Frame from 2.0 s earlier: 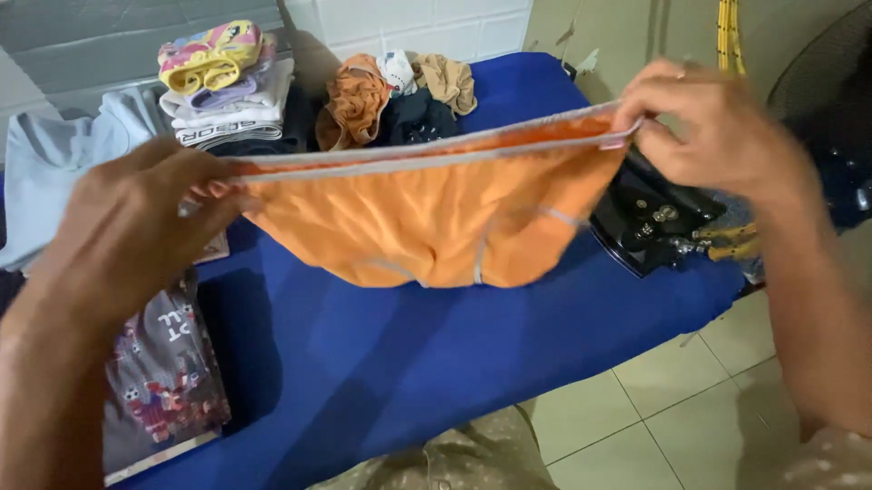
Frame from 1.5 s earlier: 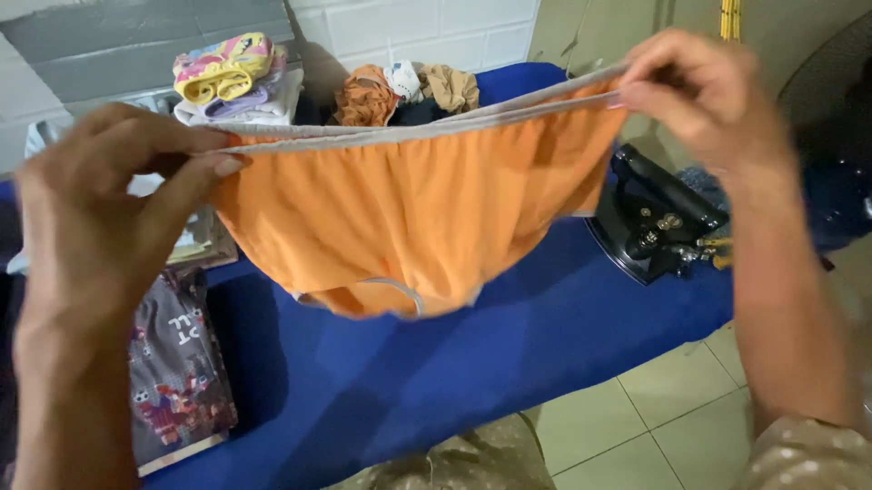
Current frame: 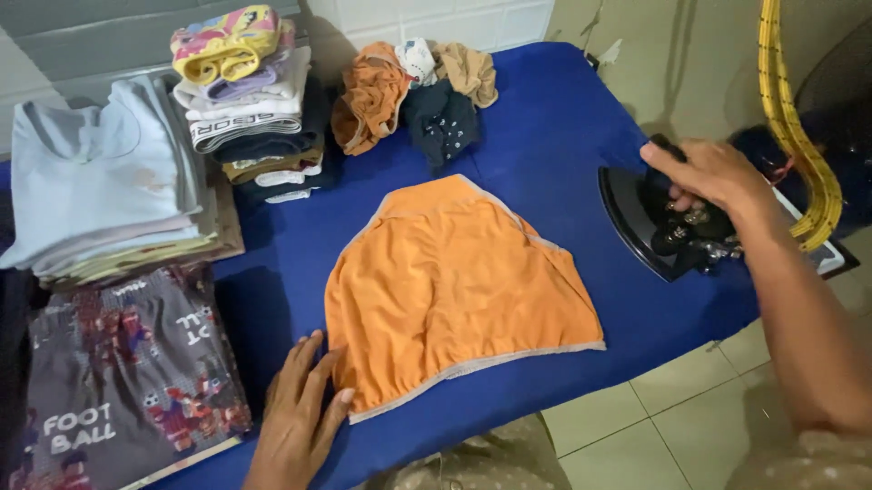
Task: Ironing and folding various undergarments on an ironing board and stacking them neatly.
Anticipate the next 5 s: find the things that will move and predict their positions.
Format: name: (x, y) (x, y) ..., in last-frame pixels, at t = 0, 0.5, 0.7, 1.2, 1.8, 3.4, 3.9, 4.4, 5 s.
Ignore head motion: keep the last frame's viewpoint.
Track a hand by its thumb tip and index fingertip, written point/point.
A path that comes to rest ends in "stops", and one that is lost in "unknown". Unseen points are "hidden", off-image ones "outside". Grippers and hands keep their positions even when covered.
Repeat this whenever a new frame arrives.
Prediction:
orange briefs with grey trim: (452, 289) (452, 289) (452, 289) (452, 289) (452, 289) (472, 300) (468, 276) (440, 149) (452, 321)
black iron with yellow hose: (670, 218) (492, 225) (414, 228) (368, 311) (449, 363) (668, 217) stops
left hand: (346, 395)/(339, 353) (337, 394)/(328, 351) (333, 395)/(323, 350) (317, 398)/(312, 354) (305, 408)/(306, 373) (595, 129)/(580, 153) (319, 123)/(316, 85) (216, 122)/(211, 106) (368, 424)/(371, 396)
right hand: (644, 144)/(670, 166) (449, 175)/(480, 185) (361, 193)/(402, 187) (305, 298)/(346, 276) (389, 356)/(410, 331) (574, 322)/(550, 252) (649, 229)/(638, 218) unknown

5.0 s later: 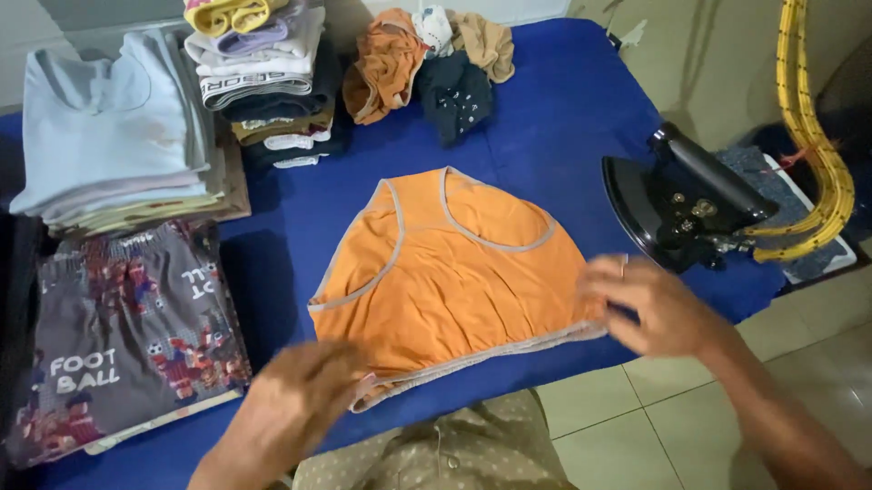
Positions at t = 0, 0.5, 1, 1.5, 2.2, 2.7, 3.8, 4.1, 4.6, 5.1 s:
orange briefs with grey trim: (452, 283) (448, 290) (448, 298) (459, 296) (457, 314) (471, 297) (510, 297) (505, 295) (505, 297) (495, 298)
left hand: (364, 383)/(368, 356) (353, 270)/(345, 245) (361, 238)/(357, 218) (372, 248)/(372, 243) (346, 316)/(345, 290) (343, 331)/(333, 304) (474, 271)/(469, 265) (466, 255)/(449, 270) (468, 264)/(470, 238) (428, 224)/(437, 214)
right hand: (600, 303)/(576, 300) (414, 179)/(411, 169) (443, 233)/(444, 220) (482, 216)/(484, 208) (500, 306)/(480, 271) (413, 366)/(383, 336) (566, 265)/(580, 265) (567, 262)/(581, 267) (576, 273)/(591, 274) (547, 264)/(565, 250)

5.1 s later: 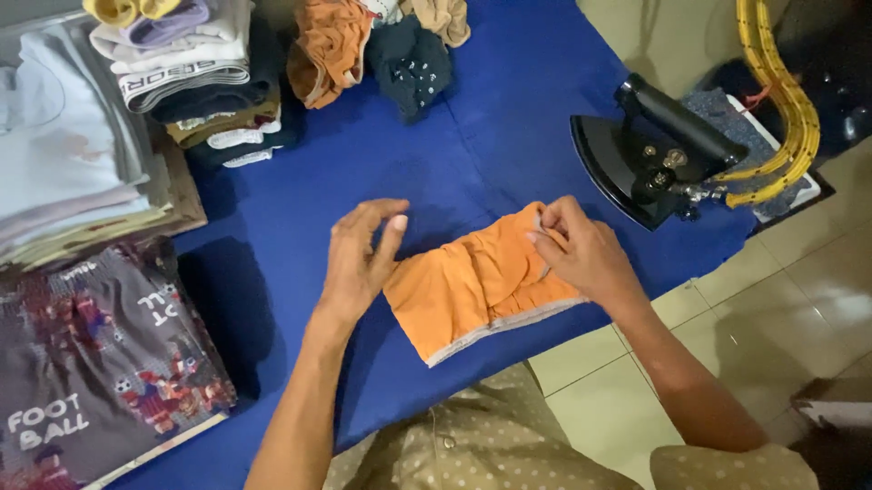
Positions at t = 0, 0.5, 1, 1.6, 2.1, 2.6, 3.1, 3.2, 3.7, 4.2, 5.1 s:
orange briefs with grey trim: (480, 283) (440, 271) (412, 234) (395, 98) outside outside outside stops
orange briefs with beige trim: (328, 50) (328, 50) (328, 50) (328, 50) (328, 50) (328, 50) (315, 28) (323, 2) (443, 213) (452, 221) (442, 120)
left hand: (401, 218)/(409, 206) (351, 213)/(361, 202) (289, 200)/(309, 184) (340, 210)/(349, 204) (375, 229)/(381, 219) (377, 233)/(381, 226) (376, 230)/(378, 221) (368, 225)/(368, 214) (348, 218)/(348, 211) (409, 250)/(396, 239) outside
right hand: (528, 242)/(545, 225) (377, 350)/(376, 300) (460, 222)/(437, 198) (438, 97)/(389, 58) outside outside (349, 11)/(343, 8) outside (507, 165)/(494, 160) (396, 192)/(402, 185) outside

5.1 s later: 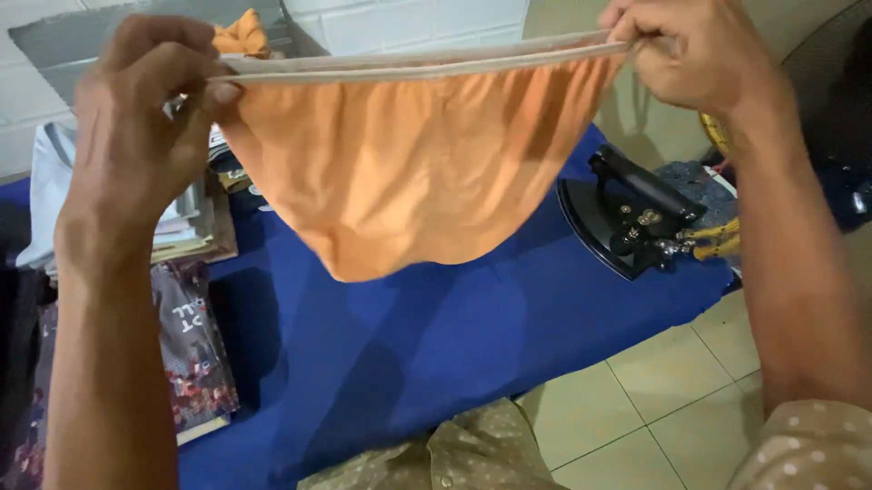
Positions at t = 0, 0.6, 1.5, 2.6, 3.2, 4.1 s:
black iron with yellow hose: (627, 214) (627, 214) (621, 212) (361, 289) (494, 287) (612, 189)
orange briefs with beige trim: (416, 161) (426, 199) (426, 259) (368, 273) (368, 273) (430, 271)
left hand: (231, 79)/(228, 77) (195, 115)/(212, 90) (315, 209)/(310, 198) (235, 178)/(243, 156) (310, 194)/(316, 185) (336, 214)/(328, 215)
right hand: (637, 48)/(611, 56) (654, 33)/(640, 19) (589, 160)/(614, 175) (309, 267)/(309, 254) (450, 248)/(471, 230) (475, 166)/(489, 162)

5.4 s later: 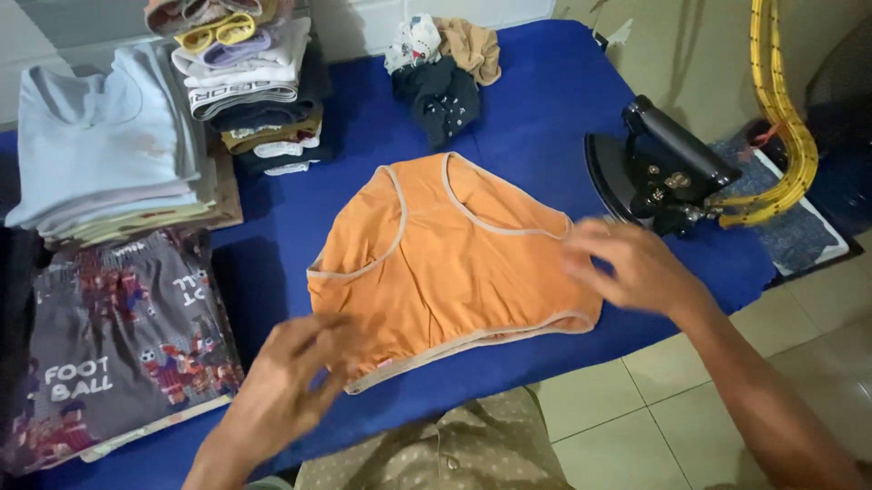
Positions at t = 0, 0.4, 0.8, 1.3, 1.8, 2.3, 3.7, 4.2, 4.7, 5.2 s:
orange briefs with beige trim: (450, 272) (444, 274) (436, 275) (453, 275) (451, 282) (450, 301) (501, 277) (452, 301) (430, 299) (424, 268)
left hand: (349, 362)/(359, 336) (333, 294)/(329, 270) (329, 289)/(322, 260) (359, 209)/(352, 189) (384, 346)/(390, 318) (335, 300)/(330, 273) (467, 299)/(462, 267) (416, 252)/(418, 223) (333, 223)/(340, 199) (363, 238)/(365, 217)
right hand: (565, 263)/(565, 256) (440, 170)/(416, 157) (435, 189)/(441, 195) (469, 190)/(468, 173) (522, 292)/(527, 281) (467, 316)/(440, 276) (560, 259)/(576, 264) (450, 274)/(445, 254) (404, 276)/(381, 252) (471, 260)/(461, 237)

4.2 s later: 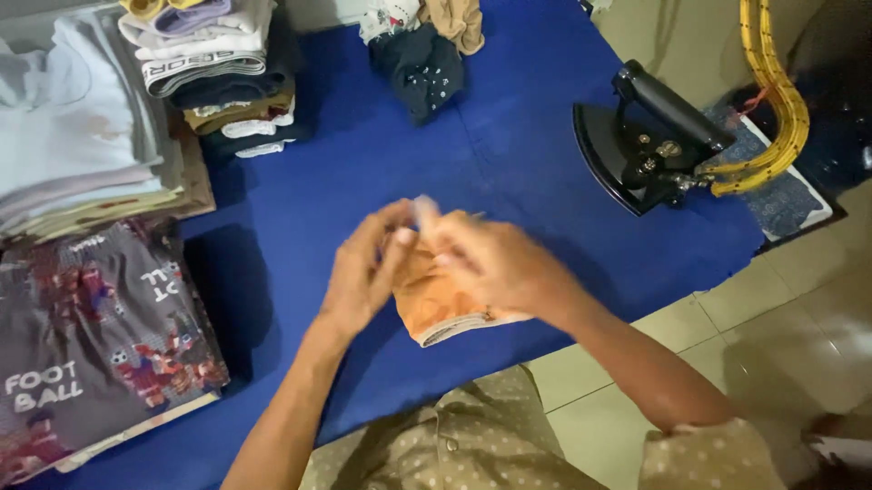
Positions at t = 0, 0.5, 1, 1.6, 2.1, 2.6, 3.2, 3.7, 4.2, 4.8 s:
orange briefs with beige trim: (450, 289) (431, 285) (420, 253) (434, 257) (426, 232) outside outside outside outside outside
white patterned underwear: (388, 18) (388, 18) (388, 18) (388, 18) (388, 18) (388, 18) (388, 18) (388, 18) (380, 14) (365, 8)
left hand: (408, 238)/(408, 207) (318, 211)/(324, 184) (350, 226)/(350, 203) (381, 244)/(380, 217) (370, 235)/(368, 213) (368, 245)/(356, 217) (378, 249)/(370, 222) (372, 250)/(367, 224) (375, 249)/(370, 223) (350, 221)/(308, 170)
right hand: (445, 260)/(439, 239) (396, 264)/(371, 240) (466, 244)/(454, 220) (466, 296)/(469, 283) (433, 290)/(404, 259) outside (135, 17)/outside outside outside outside

